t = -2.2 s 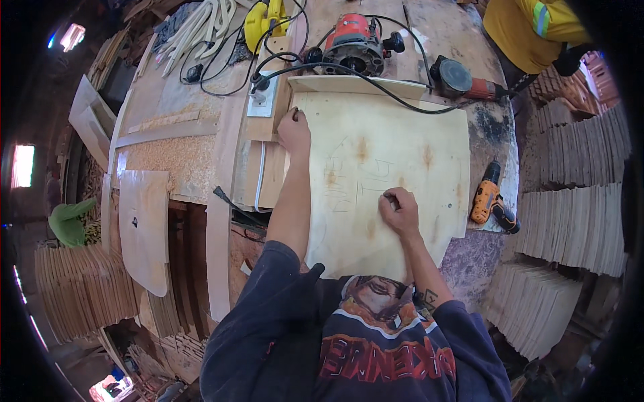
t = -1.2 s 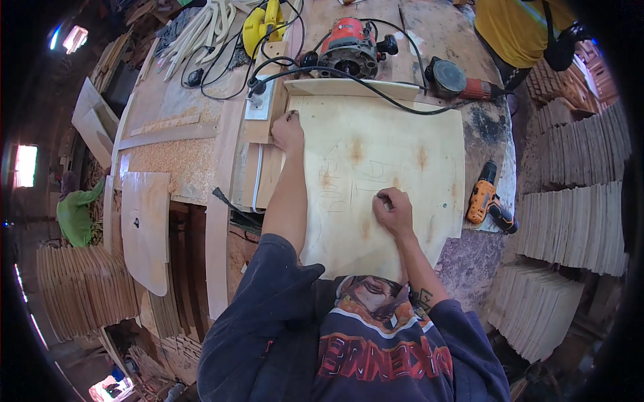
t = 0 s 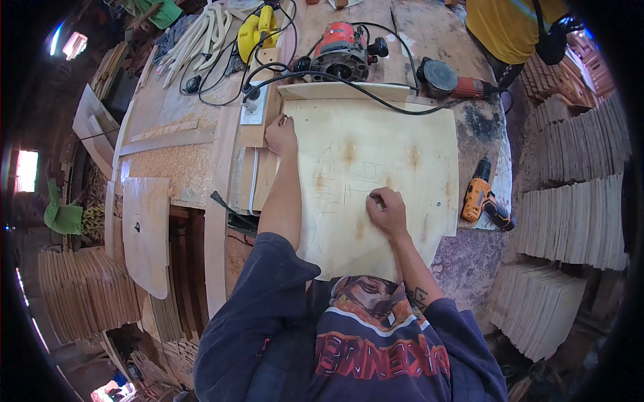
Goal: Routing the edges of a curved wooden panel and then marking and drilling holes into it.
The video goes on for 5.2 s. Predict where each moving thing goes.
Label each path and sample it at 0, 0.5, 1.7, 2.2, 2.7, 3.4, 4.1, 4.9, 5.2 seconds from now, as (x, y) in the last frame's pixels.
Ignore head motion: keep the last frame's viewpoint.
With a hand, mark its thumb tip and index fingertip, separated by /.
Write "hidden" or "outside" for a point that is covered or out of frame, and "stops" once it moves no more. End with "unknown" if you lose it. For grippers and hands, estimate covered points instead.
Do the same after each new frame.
right hand: (370, 199)/(373, 196) (370, 200)/(373, 196) (369, 199)/(372, 196) (369, 200)/(372, 196) (440, 201)/(442, 197) (441, 206)/(442, 204) (441, 205)/(442, 202) stops

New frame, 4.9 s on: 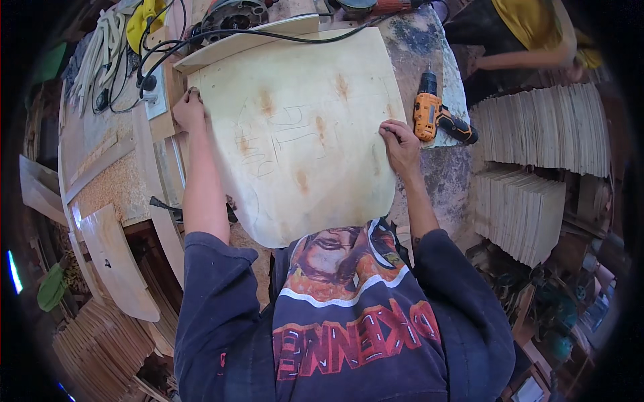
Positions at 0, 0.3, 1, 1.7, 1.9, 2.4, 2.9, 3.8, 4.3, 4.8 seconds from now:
orange and black cordless drill: (428, 114) (428, 114) (428, 114) (428, 114) (428, 114) (427, 109) (492, 114) (452, 125) (450, 123) (448, 123)
left hand: (195, 89)/(193, 90) (198, 88)/(191, 87) (200, 90)/(192, 90) (202, 92)/(186, 94) (208, 103)/(193, 102) (277, 151)/(274, 145) (280, 150)/(278, 147) stops
right hand: (384, 131)/(384, 126) (386, 130)/(386, 122) (387, 132)/(391, 128) (387, 135)/(392, 124) (411, 134)/(415, 115) (441, 124)/(442, 94) (489, 141)/(470, 126) (450, 159)/(450, 142) (449, 157)/(448, 139) (447, 159)/(448, 136)

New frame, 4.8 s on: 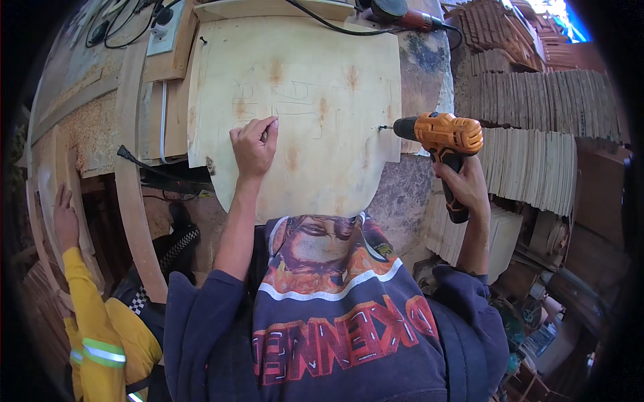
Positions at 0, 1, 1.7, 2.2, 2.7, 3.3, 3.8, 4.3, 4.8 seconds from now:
orange and black cordless drill: (446, 135) (446, 132) (444, 125) (443, 128) (432, 60) outside outside outside outside
left hand: (276, 124)/(276, 120) (277, 124)/(277, 121) (279, 124)/(277, 122) (279, 124)/(278, 121) (265, 100)/(243, 81) (273, 96)/(249, 78) unknown
right hand: (437, 166)/(440, 146) (440, 164)/(441, 148) (440, 159)/(442, 147) (440, 160)/(441, 145) (423, 104)/(422, 80) (217, 18)/(232, 5) (232, 14)/(247, 4) (223, 7)/outside (228, 15)/outside

